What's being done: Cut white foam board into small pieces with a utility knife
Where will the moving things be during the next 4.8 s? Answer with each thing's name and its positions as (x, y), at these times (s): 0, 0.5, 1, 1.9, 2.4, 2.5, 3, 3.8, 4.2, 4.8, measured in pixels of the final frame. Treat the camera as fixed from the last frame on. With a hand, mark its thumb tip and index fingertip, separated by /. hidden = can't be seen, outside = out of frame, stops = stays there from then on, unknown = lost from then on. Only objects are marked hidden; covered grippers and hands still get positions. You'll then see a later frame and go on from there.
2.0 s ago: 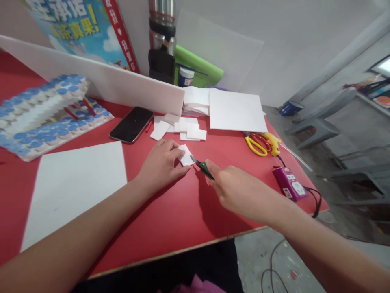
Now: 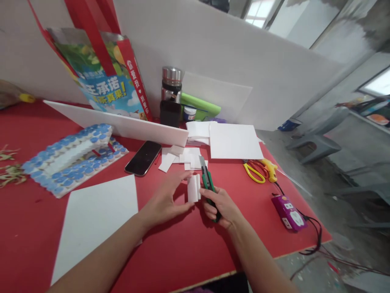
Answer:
green utility knife: (209, 187) (212, 161) (231, 184) (231, 188) stops
small glossy white foam rectangle: (193, 189) (177, 173) (170, 169) (167, 166) (166, 166) (166, 165) (163, 164) (158, 162) (162, 164) (159, 162)
small white foam rectangle: (197, 188) (186, 188) (186, 188) (186, 188) (186, 188) (186, 188) (182, 191) hidden hidden hidden
bunch of small white foam pieces: (193, 159) (193, 159) (193, 159) (202, 163) (197, 170) (191, 177) (182, 185) (175, 169) (172, 167) (173, 150)
left hand: (192, 202)/(194, 174) (181, 182)/(173, 159) (177, 175)/(165, 159) (174, 172)/(162, 157) (174, 171)/(161, 157) (173, 171)/(160, 156) (172, 170)/(157, 155) (163, 161)/(156, 155) (167, 163)/(159, 157) (167, 165)/(152, 154)
right hand: (199, 188)/(205, 194) (204, 170)/(210, 180) (227, 185)/(228, 174) (200, 165)/(201, 165) (196, 172)/(194, 173) (189, 182)/(189, 182) (185, 195)/(187, 190) (192, 173)/(176, 170) (184, 169)/(173, 169) (178, 161)/(176, 146)

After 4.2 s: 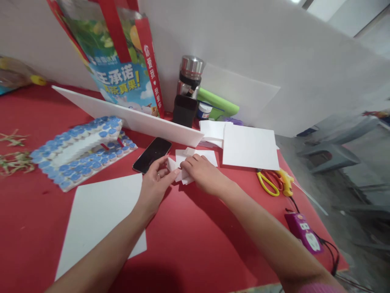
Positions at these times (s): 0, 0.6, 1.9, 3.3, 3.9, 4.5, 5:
small glossy white foam rectangle: (173, 166) (169, 163) (176, 166) (184, 174) (193, 188) (177, 164) (186, 177)
bunch of small white foam pieces: (185, 173) (187, 154) (199, 156) stops
thick white foam board panel: (250, 147) (250, 147) (252, 145) (245, 137) (242, 141) stops
long white foam board strip: hidden hidden (205, 158) (205, 158) (195, 162) (201, 160) (208, 184)
left hand: (179, 167)/(170, 157) (178, 168)/(162, 153) (184, 173)/(171, 156) (192, 181)/(181, 162) (196, 198)/(196, 175) (183, 175)/(171, 151) (191, 186)/(187, 161)
right hand: (194, 172)/(183, 171) (188, 162)/(188, 146) (248, 153)/(251, 154) (226, 161)/(222, 150) (207, 170)/(201, 150) (217, 164)/(212, 167) (222, 165)/(218, 185)

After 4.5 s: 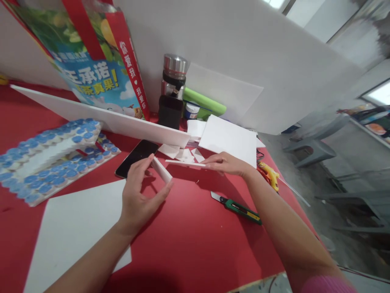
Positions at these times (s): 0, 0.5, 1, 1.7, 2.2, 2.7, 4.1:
green utility knife: (238, 208) (238, 208) (238, 208) (243, 200) (245, 206) stops
small glossy white foam rectangle: (162, 169) (173, 181) (171, 195) (178, 196) (178, 195) (179, 192) (177, 197)
long white foam board strip: (188, 164) (194, 189) (194, 193) (199, 192) (194, 190) (198, 187) (195, 191)
left hand: (169, 180)/(155, 155) (178, 191)/(173, 165) (176, 204)/(178, 181) (181, 207)/(180, 183) (176, 205)/(181, 181) (178, 205)/(179, 177) (176, 201)/(176, 193)
right hand: (205, 166)/(200, 169) (209, 167)/(206, 187) (208, 179)/(208, 180) (239, 194)/(237, 186) (194, 199)/(191, 179) (173, 201)/(185, 192) (185, 203)/(180, 194)

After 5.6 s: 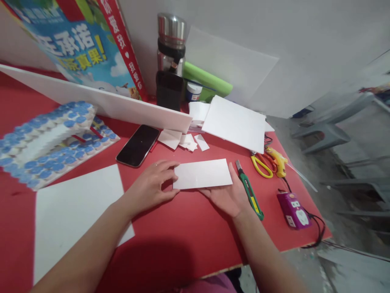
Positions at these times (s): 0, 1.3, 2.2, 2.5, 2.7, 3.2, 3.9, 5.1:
small glossy white foam rectangle: (202, 142) (186, 170) stops
left hand: (178, 187)/(176, 184) (177, 186)/(179, 186) (181, 186)/(179, 185) (180, 188)/(181, 183) (179, 188)/(183, 183) (180, 188)/(182, 181) (178, 187)/(182, 172) (182, 190)/(187, 179)
right hand: (229, 158)/(206, 164) (196, 176)/(195, 173) (198, 186)/(194, 169) (195, 187)/(191, 169) (195, 184)/(191, 169) stops

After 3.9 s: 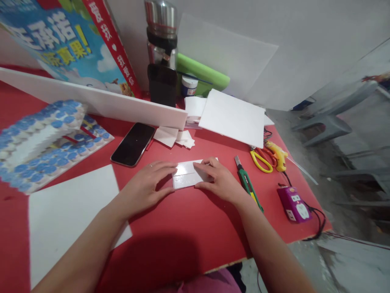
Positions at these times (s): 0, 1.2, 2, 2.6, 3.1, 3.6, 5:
left hand: (175, 186)/(179, 171) (180, 189)/(185, 177) (183, 191)/(179, 162) (173, 169)/(180, 166) (177, 186)/(185, 173) (173, 175)/(185, 174) (184, 189)/(180, 180)

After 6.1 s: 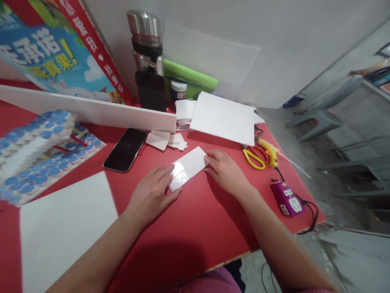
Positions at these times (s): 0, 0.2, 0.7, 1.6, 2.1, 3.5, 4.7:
small glossy white foam rectangle: (179, 181) (175, 183) (175, 184) (176, 182) (181, 178) (179, 166) (178, 167)
small glossy white foam rectangle: (176, 169) (174, 171) (170, 173) (175, 169) (179, 167) (188, 162) (185, 160)
left hand: (180, 186)/(175, 183) (180, 186)/(176, 181) (161, 167)/(164, 162) (182, 183)/(178, 170) (174, 180)/(178, 172) (169, 178)/(179, 171) (167, 179)/(177, 171)
right hand: (206, 167)/(201, 162) (175, 200)/(174, 170) (167, 207)/(173, 173) (171, 200)/(174, 171) (174, 187)/(189, 176) (193, 170)/(176, 145) (191, 158)/(182, 159)

